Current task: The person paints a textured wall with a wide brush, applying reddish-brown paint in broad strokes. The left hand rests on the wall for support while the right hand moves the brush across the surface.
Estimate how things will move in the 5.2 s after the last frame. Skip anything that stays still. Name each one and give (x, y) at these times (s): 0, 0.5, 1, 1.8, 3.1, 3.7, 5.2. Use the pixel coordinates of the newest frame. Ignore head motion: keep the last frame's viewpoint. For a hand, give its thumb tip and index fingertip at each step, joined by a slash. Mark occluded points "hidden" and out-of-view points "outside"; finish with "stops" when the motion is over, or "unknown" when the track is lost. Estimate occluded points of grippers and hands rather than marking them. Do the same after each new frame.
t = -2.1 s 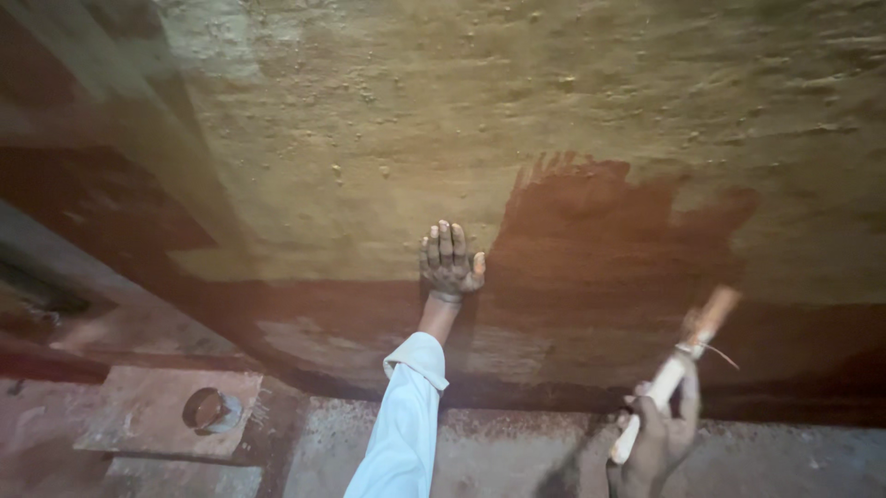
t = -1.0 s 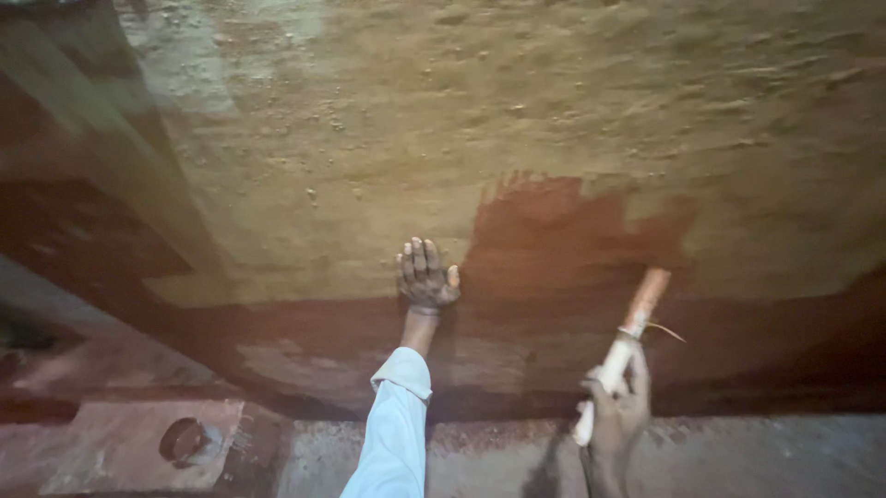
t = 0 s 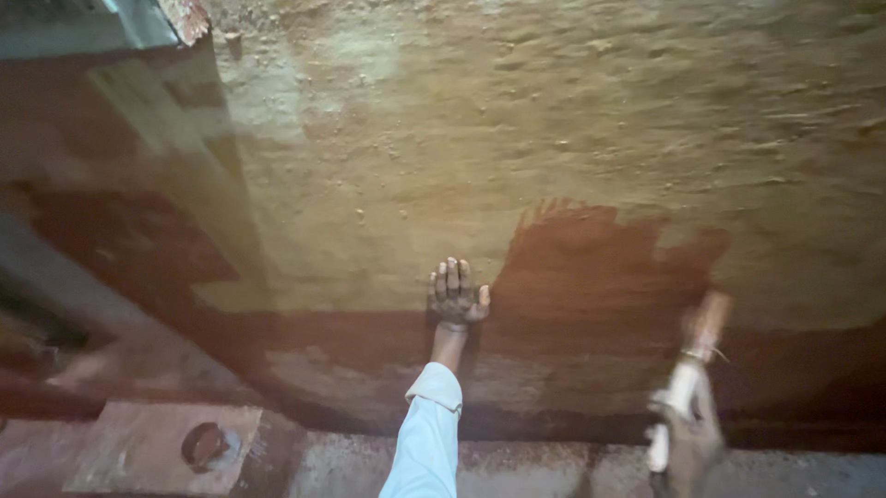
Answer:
wide paint brush: (691, 368) (602, 417) (558, 405) (567, 323) (527, 358) (634, 355) (566, 387)
left hand: (483, 286)/(462, 261) (485, 283)/(466, 258) (489, 269)/(478, 242) (491, 273)/(480, 248) stops
right hand: (661, 409)/(697, 373) (598, 478)/(611, 417) (561, 449)/(545, 430) (564, 363)/(550, 344) (519, 390)/(516, 371) (620, 402)/(645, 366) (570, 441)/(574, 388)

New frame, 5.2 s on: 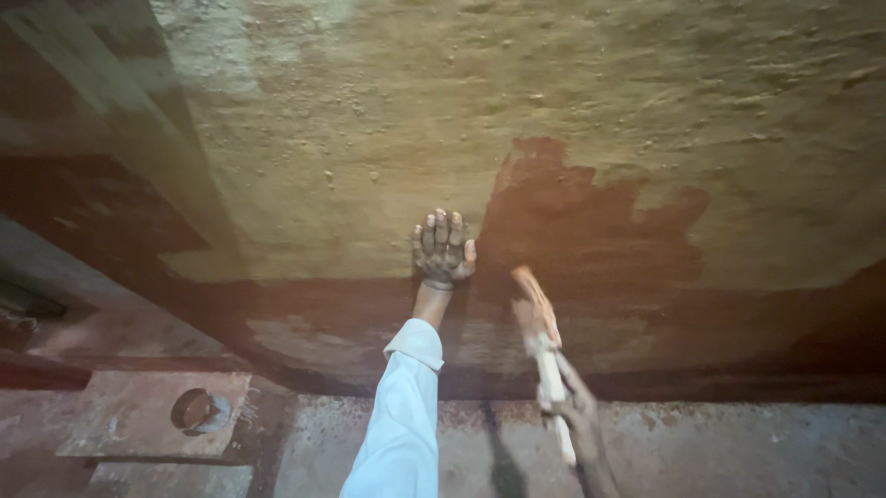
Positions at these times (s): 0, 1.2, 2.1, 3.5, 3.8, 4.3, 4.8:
wide paint brush: (544, 353) (525, 360) (516, 314) (517, 370) (536, 369) (615, 286) (515, 374)
right hand: (546, 404)/(552, 354) (517, 397)/(511, 396) (511, 371)/(521, 322) (535, 421)/(530, 379) (541, 395)/(536, 385) (621, 354)/(608, 312) (516, 398)/(516, 407)

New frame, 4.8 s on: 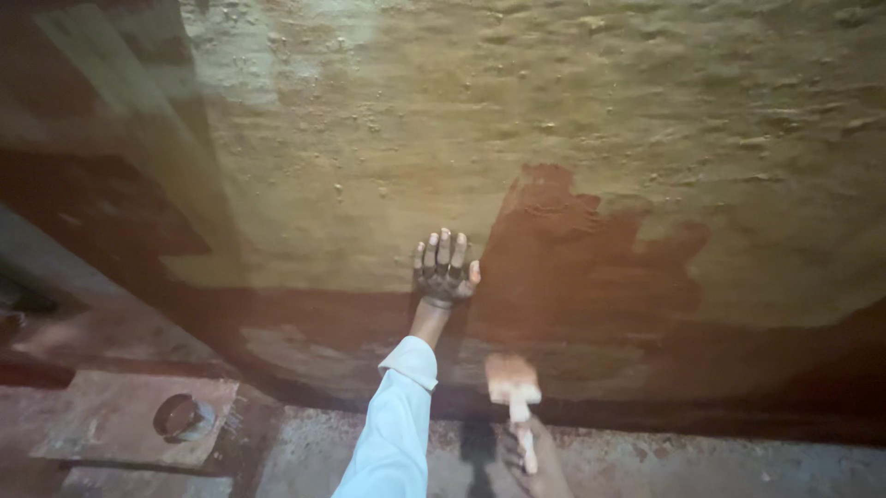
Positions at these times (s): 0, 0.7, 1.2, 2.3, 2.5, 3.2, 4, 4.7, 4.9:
wide paint brush: (516, 397) (586, 371) (650, 327) (711, 327) (599, 366) (703, 281) (535, 400) (551, 301) (524, 346)
right hand: (517, 421)/(517, 431) (587, 399)/(579, 403) (659, 371)/(643, 388) (709, 376)/(681, 378) (609, 391)/(601, 415) (720, 332)/(703, 342) (542, 407)/(533, 441) (565, 345)/(534, 360) (525, 389)/(511, 378)

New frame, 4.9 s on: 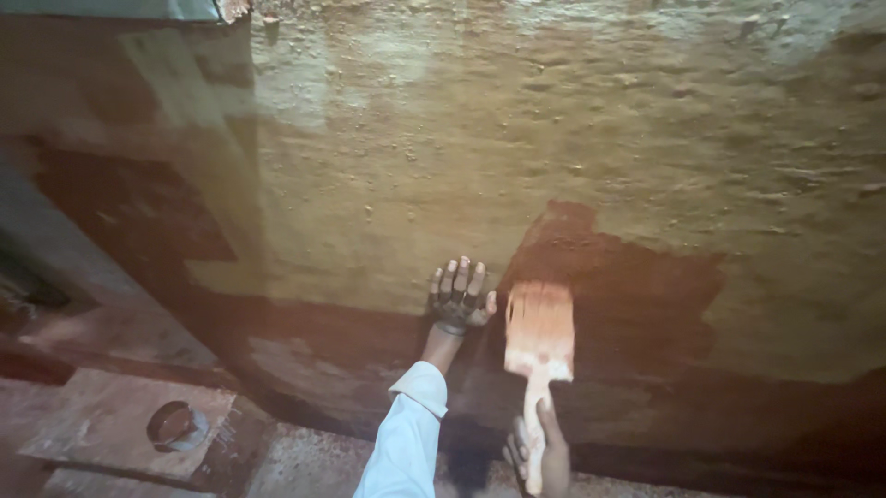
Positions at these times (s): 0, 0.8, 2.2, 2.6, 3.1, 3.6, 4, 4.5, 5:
wide paint brush: (539, 369) (730, 428) (589, 321) (523, 377) (531, 375) (584, 381) (584, 388) (553, 396) (555, 324)
right hand: (538, 413)/(523, 401) (671, 434)/(714, 424) (598, 373)/(581, 337) (523, 409)/(515, 405) (537, 402)/(532, 406) (583, 409)/(576, 419) (590, 419)/(583, 423) (555, 419)/(548, 439) (561, 358)/(552, 355)

